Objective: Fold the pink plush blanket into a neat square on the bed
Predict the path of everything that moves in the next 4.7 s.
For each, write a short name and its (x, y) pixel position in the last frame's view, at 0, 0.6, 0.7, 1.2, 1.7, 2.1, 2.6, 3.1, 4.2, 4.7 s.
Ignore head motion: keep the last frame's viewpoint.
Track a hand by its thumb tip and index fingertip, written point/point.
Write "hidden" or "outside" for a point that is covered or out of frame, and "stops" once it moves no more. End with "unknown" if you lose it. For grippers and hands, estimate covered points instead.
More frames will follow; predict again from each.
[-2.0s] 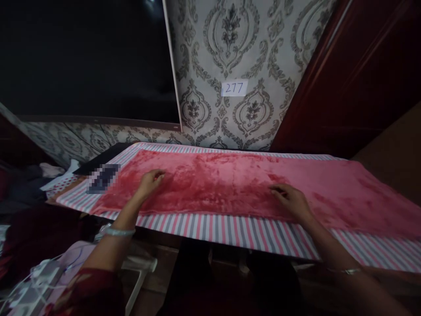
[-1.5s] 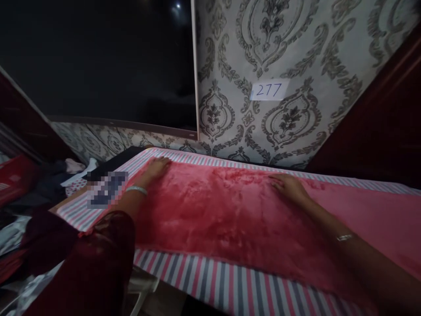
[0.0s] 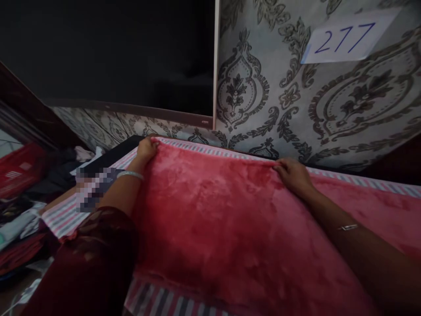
pink plush blanket: (289, 233) (316, 242) (325, 248) (346, 253) (362, 255) (320, 235) (317, 221) (323, 229) (336, 236) (321, 231)
left hand: (160, 142)/(158, 145) (172, 151)/(168, 145) (185, 163)/(185, 158) (239, 280)/(242, 273) (234, 288)/(234, 277) (291, 309)/(299, 294) (322, 310)/(323, 305) outside/(321, 312) outside (293, 304)/(303, 273)
right hand: (273, 165)/(271, 167) (274, 172)/(271, 167) (285, 190)/(277, 184) outside/(325, 306) outside outside outside outside outside/(357, 308) outside/(373, 305)

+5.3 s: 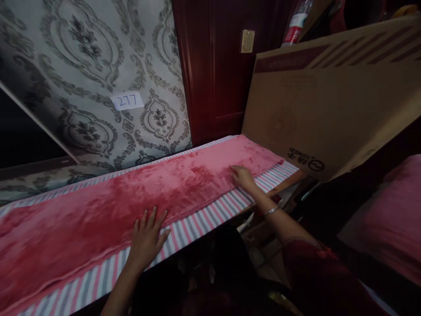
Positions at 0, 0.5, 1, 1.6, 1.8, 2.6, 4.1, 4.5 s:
left hand: (165, 228)/(165, 211) (163, 231)/(164, 214) (163, 233)/(163, 211) (164, 233)/(164, 210) (164, 233)/(165, 210) (165, 233)/(167, 217) outside outside
right hand: (230, 173)/(226, 168) (213, 158)/(209, 157) (197, 153)/(196, 153) (196, 152)/(196, 153) (193, 153)/(193, 153) (217, 162)/(219, 156) (161, 230)/(148, 233) (156, 236)/(147, 237)

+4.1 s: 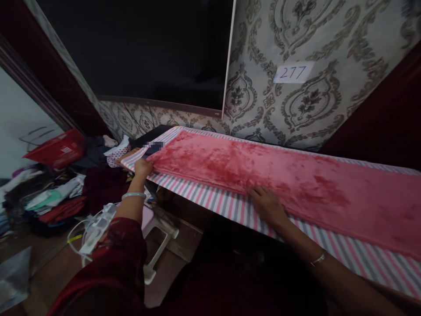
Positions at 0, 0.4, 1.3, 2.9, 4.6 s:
pink plush blanket: (283, 176) (282, 176) (271, 175) (225, 158) (308, 179)
left hand: (153, 163)/(152, 166) (156, 165)/(153, 167) (155, 167)/(142, 163) (160, 170)/(142, 167) (240, 188)/(248, 185)
right hand: (256, 197)/(243, 190) (251, 199)/(242, 193) (229, 194)/(223, 188) (185, 136)/(186, 138) unknown

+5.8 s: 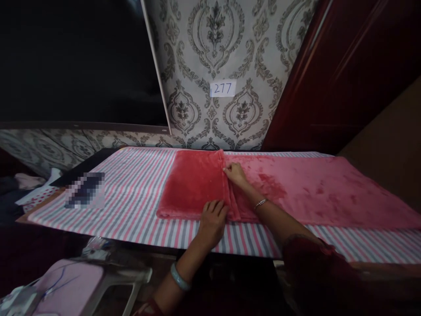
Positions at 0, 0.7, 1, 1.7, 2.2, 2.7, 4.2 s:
left hand: (222, 214)/(229, 207) (225, 215)/(231, 207) (227, 215)/(230, 211) (226, 214)/(228, 207) (226, 215)/(228, 208) (210, 216)/(212, 208) (210, 156)/(214, 152)
right hand: (223, 169)/(225, 168) (225, 178)/(228, 178) (224, 184)/(230, 188) (227, 194)/(233, 198) (227, 199)/(230, 182) (221, 180)/(220, 167) (224, 204)/(218, 194)

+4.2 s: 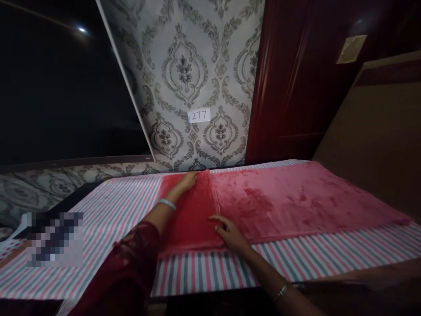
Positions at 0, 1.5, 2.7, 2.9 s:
left hand: (197, 179)/(201, 175) (208, 174)/(206, 176) (185, 182)/(182, 178) (185, 182)/(182, 177)
right hand: (215, 230)/(208, 219) (197, 195)/(200, 183) (198, 186)/(203, 180) (198, 185)/(203, 179)

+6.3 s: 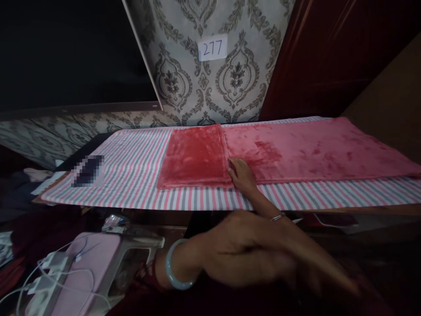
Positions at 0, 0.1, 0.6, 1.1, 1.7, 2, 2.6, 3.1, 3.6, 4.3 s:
left hand: (274, 228)/(301, 235) (236, 184)/(252, 179) (193, 175)/(184, 161) (193, 175)/(185, 162) (218, 180)/(220, 173) (219, 174)/(222, 173) (217, 178)/(218, 169) (213, 173)/(216, 173) (211, 182)/(218, 172) (225, 185)/(229, 170)
right hand: (229, 168)/(227, 159) (230, 166)/(228, 158) (207, 173)/(213, 158) (220, 170)/(218, 161) (232, 181)/(226, 164) (230, 182)/(224, 163) (229, 171)/(222, 163) (231, 173)/(220, 168) (235, 179)/(223, 174) (214, 148)/(212, 138)

